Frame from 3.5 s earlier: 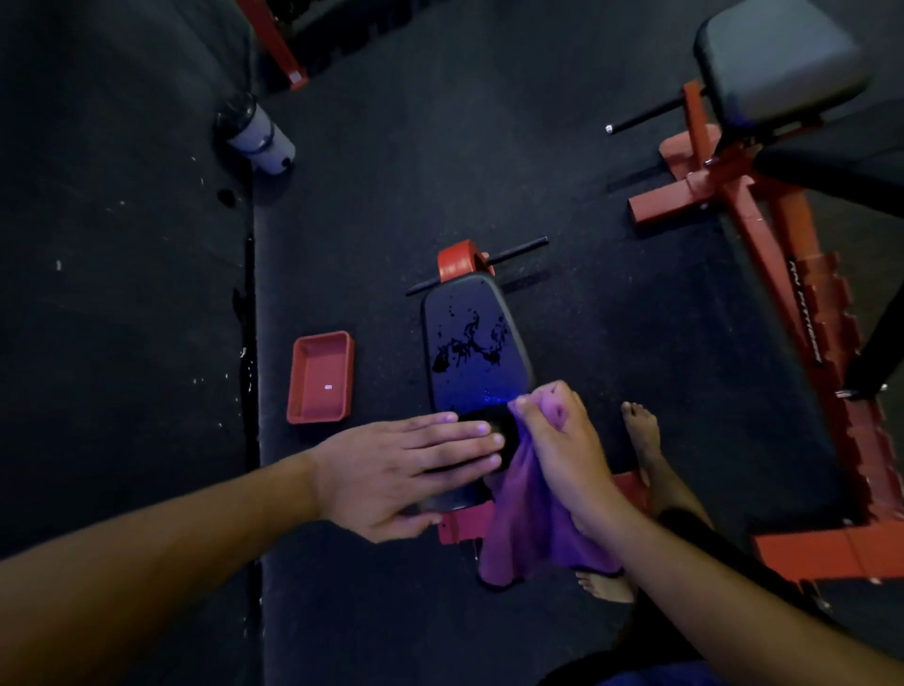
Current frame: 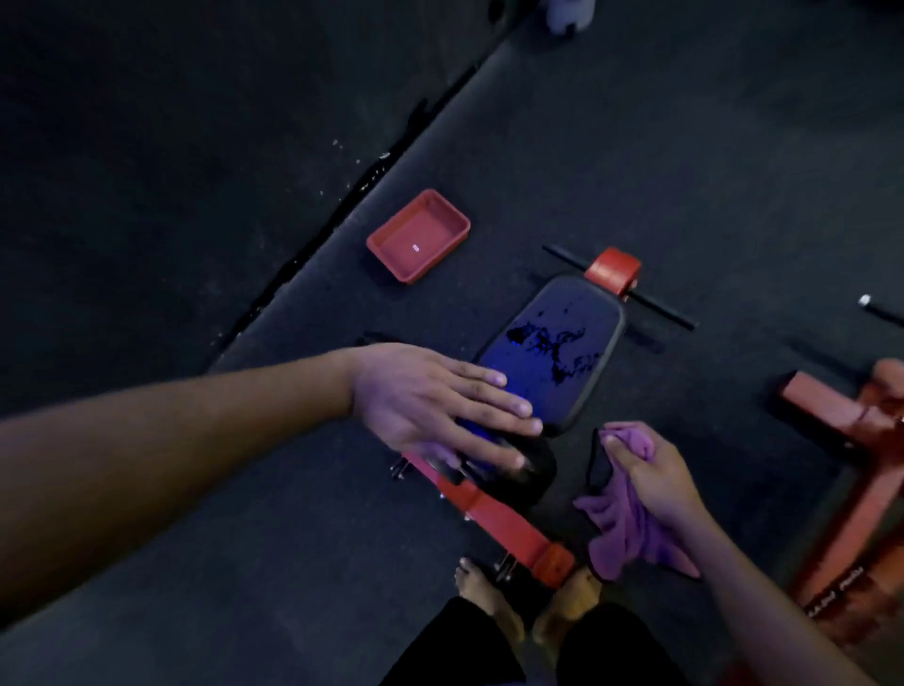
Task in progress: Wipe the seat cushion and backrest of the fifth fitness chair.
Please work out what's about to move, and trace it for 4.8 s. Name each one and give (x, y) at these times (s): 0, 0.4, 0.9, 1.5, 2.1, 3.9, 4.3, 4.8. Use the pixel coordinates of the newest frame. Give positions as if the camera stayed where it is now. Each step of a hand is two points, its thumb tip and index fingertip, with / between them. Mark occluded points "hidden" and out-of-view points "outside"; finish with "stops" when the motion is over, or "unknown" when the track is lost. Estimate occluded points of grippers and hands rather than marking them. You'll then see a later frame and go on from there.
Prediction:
purple cleaning cloth: (629, 512) (637, 458) (498, 308) (418, 341) (431, 335) (412, 311) (416, 326) (449, 347)
left hand: (485, 442)/(537, 395) (453, 422)/(431, 364) (447, 407)/(388, 374) (431, 389)/(377, 362) (389, 344)/(350, 337) stops
right hand: (610, 440)/(604, 435) (599, 380)/(590, 372) (449, 292)/(421, 262) (334, 366)/(346, 369) (368, 375)/(367, 379) (369, 372)/(375, 369) (361, 361)/(367, 370) (406, 379)/(413, 379)

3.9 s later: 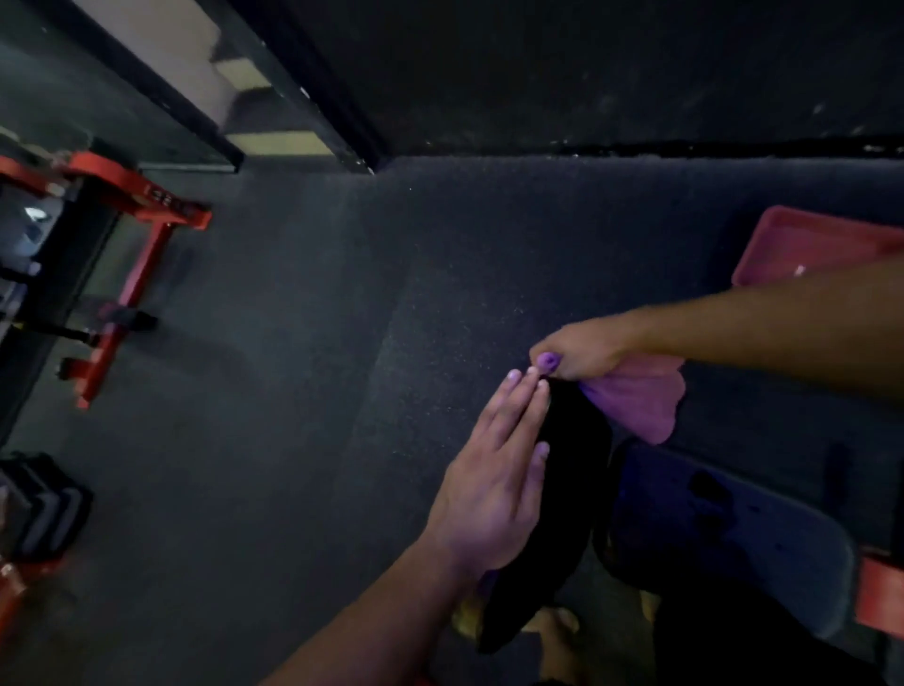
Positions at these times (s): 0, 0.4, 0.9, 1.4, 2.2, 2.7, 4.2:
purple cleaning cloth: (636, 393) (609, 418) (625, 435) (623, 438) (625, 444) (632, 452) (590, 587)
left hand: (536, 436)/(534, 380) (539, 441)/(536, 383) (539, 440)/(537, 383) (549, 432)/(547, 382) (543, 415)/(543, 374) (546, 416)/(544, 373) (538, 424)/(551, 380)
right hand: (543, 377)/(547, 384) (541, 375)/(534, 386) (567, 401)/(571, 406) (577, 402)/(568, 403) (577, 415)/(579, 419) (604, 408)/(601, 410) (593, 532)/(582, 528)

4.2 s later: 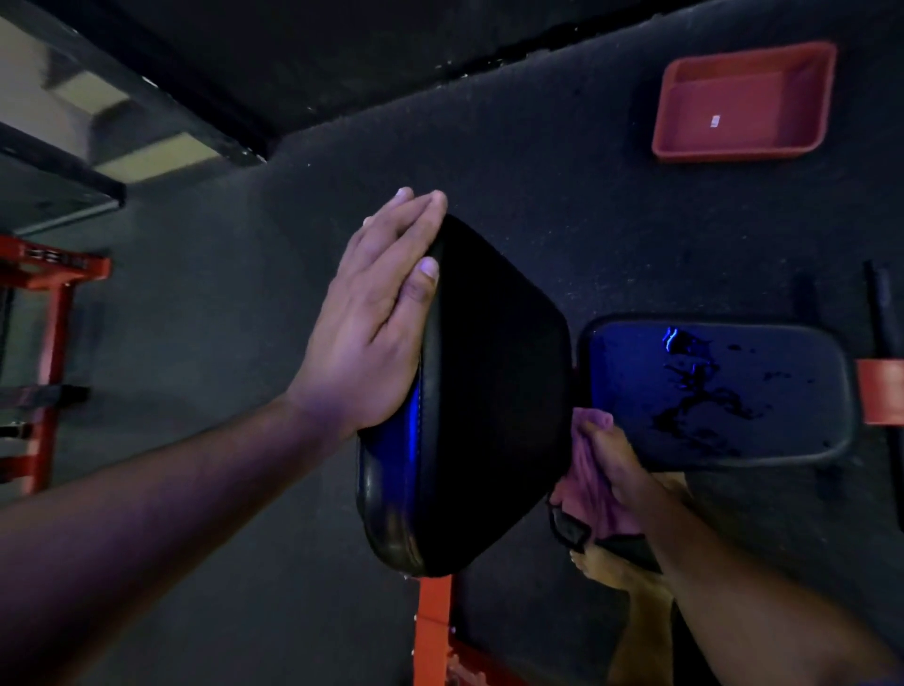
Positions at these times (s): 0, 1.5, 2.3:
purple cleaning cloth: (590, 484) (476, 558) (460, 404)
left hand: (421, 260)/(429, 207) (408, 282)/(399, 218) (399, 282)/(402, 222)
right hand: (578, 426)/(565, 427) (439, 506)/(445, 448) (424, 318)/(431, 277)

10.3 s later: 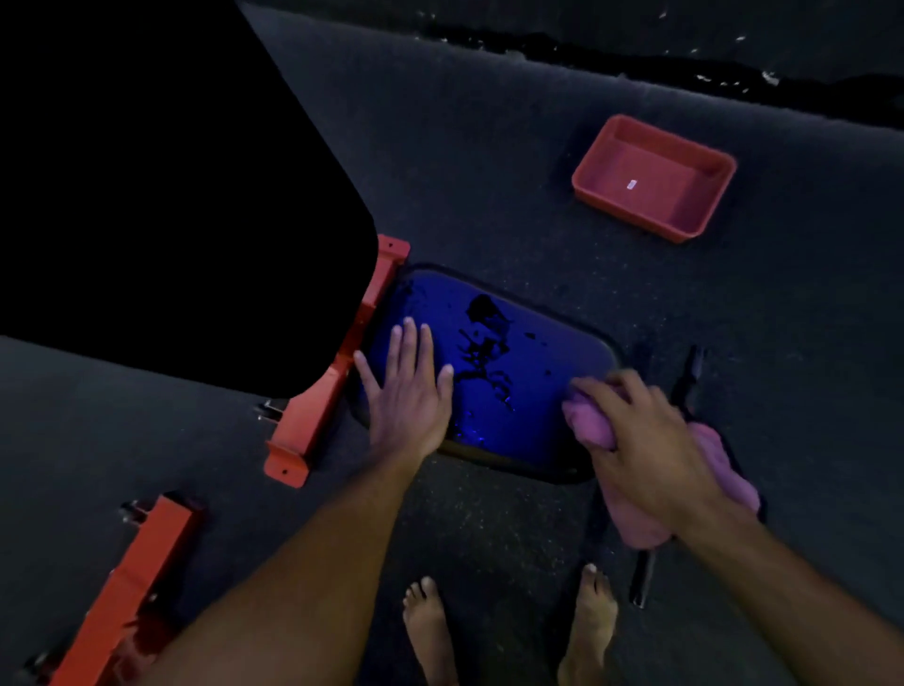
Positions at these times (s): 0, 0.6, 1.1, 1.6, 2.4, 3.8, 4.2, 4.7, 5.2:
purple cleaning cloth: (650, 474) (626, 425) (629, 417) (433, 286) (525, 316) (619, 427) (591, 450) (589, 436) (586, 437)
left hand: (441, 365)/(418, 327) (436, 375)/(412, 329) (437, 376)/(414, 330) (428, 379)/(412, 337) (426, 382)/(410, 340) (424, 385)/(411, 339) (423, 385)/(409, 339) (282, 356)/(293, 287) (289, 354)/(299, 282)
right hand: (582, 431)/(574, 378) (548, 395)/(557, 357) (554, 391)/(560, 358) (394, 289)/(390, 254) (455, 332)/(442, 308) (548, 416)/(535, 387) (516, 477)/(494, 443) (506, 450)/(503, 417) (505, 445)/(505, 413)

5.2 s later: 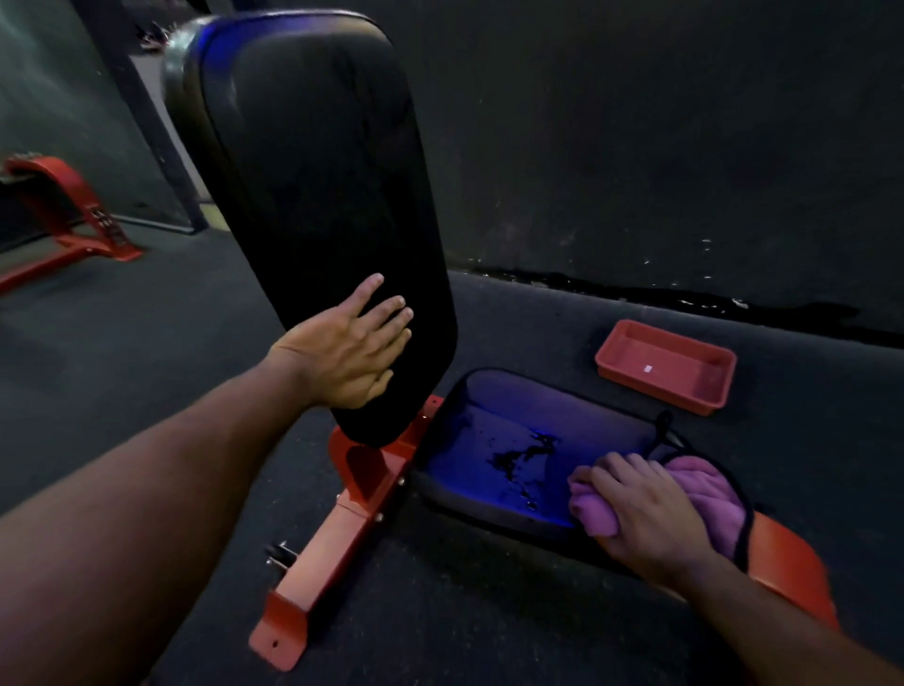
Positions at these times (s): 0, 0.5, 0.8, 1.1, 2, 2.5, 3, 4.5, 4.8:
purple cleaning cloth: (675, 502) (674, 500) (672, 501) (610, 443) (537, 461) (506, 412) (541, 431) (556, 499) (675, 603)
left hand: (397, 370)/(416, 318) (403, 370)/(423, 310) (405, 367)/(419, 307) (408, 367)/(419, 306) (407, 371)/(417, 312) (409, 371)/(417, 314) (407, 368)/(419, 311) (403, 372)/(420, 317) (416, 364)/(431, 309)
right hand: (584, 519)/(581, 485) (583, 512)/(584, 485) (583, 512)/(582, 485) (543, 396)/(546, 374) (476, 497)/(458, 447) (442, 436)/(438, 399) (464, 470)/(447, 429) (521, 580)/(496, 556) (613, 643)/(585, 575)

